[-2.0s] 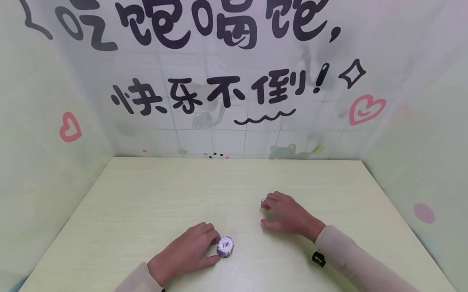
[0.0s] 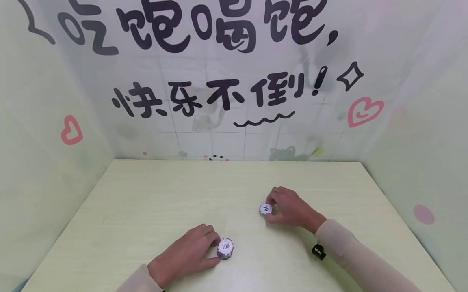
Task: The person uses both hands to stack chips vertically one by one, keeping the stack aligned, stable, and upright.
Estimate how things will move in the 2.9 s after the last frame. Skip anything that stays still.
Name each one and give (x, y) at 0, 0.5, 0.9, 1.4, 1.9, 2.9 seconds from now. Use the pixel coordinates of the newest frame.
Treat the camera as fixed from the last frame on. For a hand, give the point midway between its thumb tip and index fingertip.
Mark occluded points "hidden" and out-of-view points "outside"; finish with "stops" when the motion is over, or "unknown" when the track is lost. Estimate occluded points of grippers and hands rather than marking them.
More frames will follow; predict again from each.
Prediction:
white poker chip marked 10: (265, 209) (262, 212) (258, 215) (251, 223) (243, 231) (228, 244)
right hand: (262, 210) (259, 214) (255, 217) (248, 224) (240, 232) (226, 245)

